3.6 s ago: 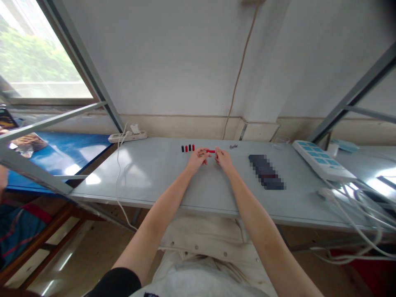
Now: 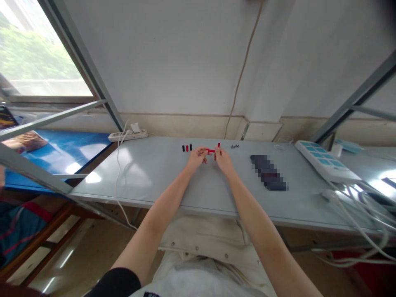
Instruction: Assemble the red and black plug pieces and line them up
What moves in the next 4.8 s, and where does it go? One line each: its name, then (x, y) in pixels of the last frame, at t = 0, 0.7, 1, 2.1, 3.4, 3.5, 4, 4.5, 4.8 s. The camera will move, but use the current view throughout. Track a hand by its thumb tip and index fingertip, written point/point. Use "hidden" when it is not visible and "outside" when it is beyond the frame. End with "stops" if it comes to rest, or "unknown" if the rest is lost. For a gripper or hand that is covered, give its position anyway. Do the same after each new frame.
small red plug: (210, 151) (205, 150) (206, 150) (206, 150) (218, 148) stops
left hand: (208, 150)/(208, 150) (201, 146)/(204, 154) (203, 146)/(206, 151) (208, 151)/(207, 151) (220, 150)/(217, 149) (220, 150)/(217, 149) (207, 153)/(206, 146) (198, 153)/(190, 141) (196, 151)/(196, 146)
right hand: (215, 147)/(215, 157) (210, 149)/(212, 156) (209, 154)/(210, 155) (222, 150)/(223, 150) (222, 151)/(223, 151) (222, 151)/(223, 151) (221, 151)/(226, 148) (211, 156)/(212, 157) (210, 156)/(210, 157)

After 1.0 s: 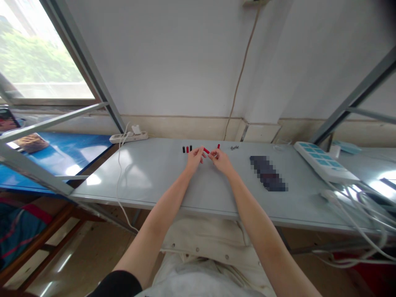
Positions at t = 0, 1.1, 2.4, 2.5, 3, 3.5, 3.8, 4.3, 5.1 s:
small red plug: (206, 151) (207, 151) (218, 149) stops
small black plug: (191, 148) (191, 148) (191, 148) (191, 148) (191, 148) (193, 149) (195, 149) (211, 149) (209, 149)
left hand: (203, 147)/(206, 152) (208, 152)/(207, 152) (220, 152)/(217, 150) (220, 152)/(217, 150) (207, 154)/(206, 147) (198, 154)/(191, 142) (197, 152)/(196, 147) (209, 150)/(208, 147) (209, 149)/(209, 153)
right hand: (209, 155)/(210, 156) (222, 152)/(222, 152) (222, 152)/(223, 152) (222, 152)/(223, 152) (221, 153)/(226, 150) (211, 157)/(212, 158) (210, 157)/(210, 158) (216, 146)/(216, 155) (215, 148)/(215, 156)

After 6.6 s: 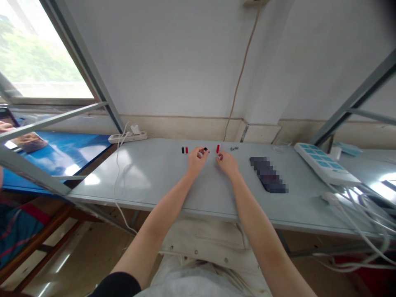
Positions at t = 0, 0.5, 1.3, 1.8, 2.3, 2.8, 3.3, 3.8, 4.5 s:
small black plug: (205, 149) (209, 152) (218, 152) stops
small red plug: (187, 150) (187, 150) (187, 150) (187, 150) (193, 151) (199, 152) (209, 152) (200, 148) (217, 155)
left hand: (208, 151)/(206, 149) (212, 155)/(211, 153) (220, 155)/(218, 155) (216, 155)/(214, 152) (194, 154)/(188, 144) (196, 150)/(199, 150) (210, 154)/(210, 153) (202, 148)/(202, 151) (219, 158)/(218, 157)
right hand: (218, 158)/(218, 157) (223, 156)/(223, 156) (222, 155)/(223, 155) (222, 157)/(224, 156) (213, 155)/(213, 155) (210, 156)/(209, 156) (216, 148)/(213, 157) (205, 156)/(208, 157) (222, 158)/(223, 159)

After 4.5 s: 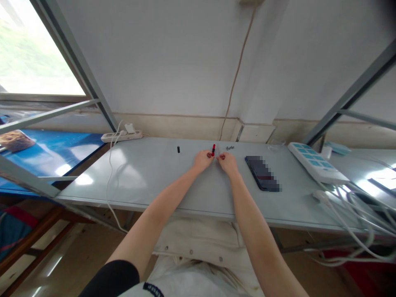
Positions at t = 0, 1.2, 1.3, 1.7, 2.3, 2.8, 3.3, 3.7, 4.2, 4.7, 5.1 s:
small black plug: (179, 149) (179, 149) (179, 149) (196, 148) (202, 149) (200, 148) (199, 148) (195, 146) (212, 156) (213, 156) (210, 158)
left hand: (214, 157)/(214, 157) (185, 148)/(171, 145) (184, 149)/(173, 147) (194, 146)/(194, 147) (202, 151)/(201, 149) (198, 148)/(198, 148) (201, 150)/(200, 150) (198, 148)/(197, 149) (215, 159)/(213, 159) (215, 161)/(215, 155) (209, 159)/(211, 159)
right hand: (218, 158)/(219, 158) (212, 158)/(215, 161) (210, 158)/(213, 162) (205, 153)/(205, 157) (210, 147)/(208, 155) (207, 151)/(206, 151) (205, 152)/(205, 151) (206, 158)/(206, 157) (220, 160)/(220, 159) (219, 162)/(220, 162) (217, 159)/(218, 159)

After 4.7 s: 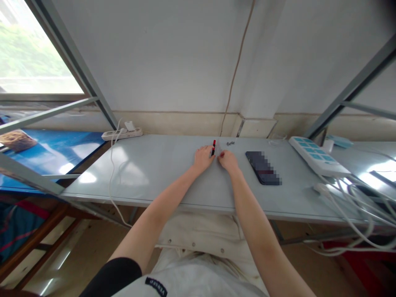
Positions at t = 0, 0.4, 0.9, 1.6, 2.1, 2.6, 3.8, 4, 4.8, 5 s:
small black plug: (213, 152) (211, 154) (206, 145) (211, 143) (208, 144) (204, 144) (179, 145) stops
left hand: (215, 156)/(215, 150) (210, 154)/(211, 154) (203, 147)/(204, 147) (207, 149)/(210, 140) (209, 149)/(209, 146) (205, 148)/(203, 149) (179, 150)/(178, 149) (179, 150)/(178, 149) (211, 156)/(215, 147) (211, 156)/(214, 150)
right hand: (220, 158)/(220, 157) (217, 154)/(218, 154) (213, 156)/(214, 155) (213, 149)/(213, 149) (211, 150)/(211, 149) (207, 152)/(205, 148) (215, 148)/(213, 145) (216, 147)/(214, 144) (219, 156)/(221, 155) (219, 156)/(221, 155)

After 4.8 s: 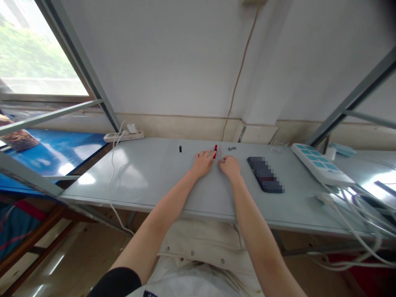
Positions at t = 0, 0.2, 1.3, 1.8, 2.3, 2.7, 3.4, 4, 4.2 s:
small red plug: (214, 156) (214, 156) (208, 152) (206, 154) (187, 147) (183, 150) stops
left hand: (213, 161)/(217, 152) (213, 161)/(215, 156) (211, 153)/(210, 152) (211, 156)/(210, 156) (189, 146)/(187, 144) (183, 148)/(183, 147) (183, 147)/(184, 147) (185, 148)/(184, 145) (193, 143)/(192, 140)
right hand: (221, 161)/(223, 160) (221, 161)/(223, 160) (217, 160)/(217, 159) (213, 159)/(213, 160) (210, 159)/(209, 157) (210, 159)/(209, 158) (210, 159)/(209, 158) (212, 158)/(211, 157) (216, 159)/(216, 159)

